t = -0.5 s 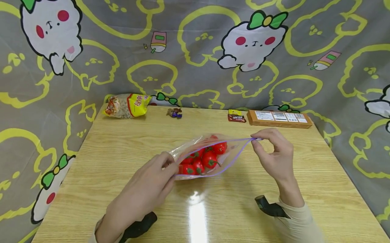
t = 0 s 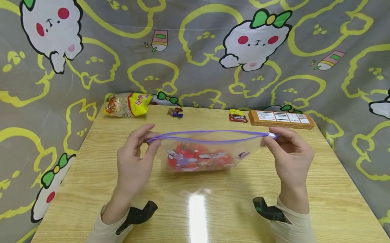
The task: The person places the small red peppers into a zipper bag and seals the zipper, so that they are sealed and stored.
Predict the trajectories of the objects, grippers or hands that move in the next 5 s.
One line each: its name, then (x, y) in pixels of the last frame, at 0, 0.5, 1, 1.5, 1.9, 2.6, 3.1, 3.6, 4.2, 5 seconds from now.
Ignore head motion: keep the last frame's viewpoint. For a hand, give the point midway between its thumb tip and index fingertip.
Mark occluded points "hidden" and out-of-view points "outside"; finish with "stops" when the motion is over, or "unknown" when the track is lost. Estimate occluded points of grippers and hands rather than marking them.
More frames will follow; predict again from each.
clear zipper bag of red peppers: (206, 151) (205, 163) (204, 158) (205, 153) (196, 147) (199, 152) (204, 155) stops
left hand: (164, 135) (162, 133) (156, 133) (198, 130) (258, 138) (261, 138) (253, 134) (255, 133) (230, 132) (179, 126)
right hand: (272, 134) (269, 134) (272, 142) (269, 134) (267, 136) (267, 137) (271, 134) (263, 132) (266, 132) (272, 130)

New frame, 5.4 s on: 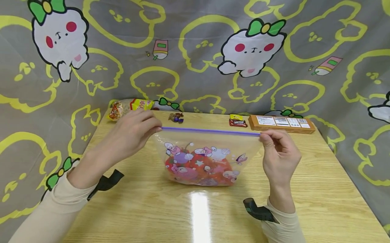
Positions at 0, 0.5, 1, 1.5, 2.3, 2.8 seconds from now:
left hand: (168, 128) (168, 129) (170, 145) (185, 154) (174, 153) unknown
right hand: (268, 134) (239, 135) (214, 140) (217, 143) (245, 148) unknown

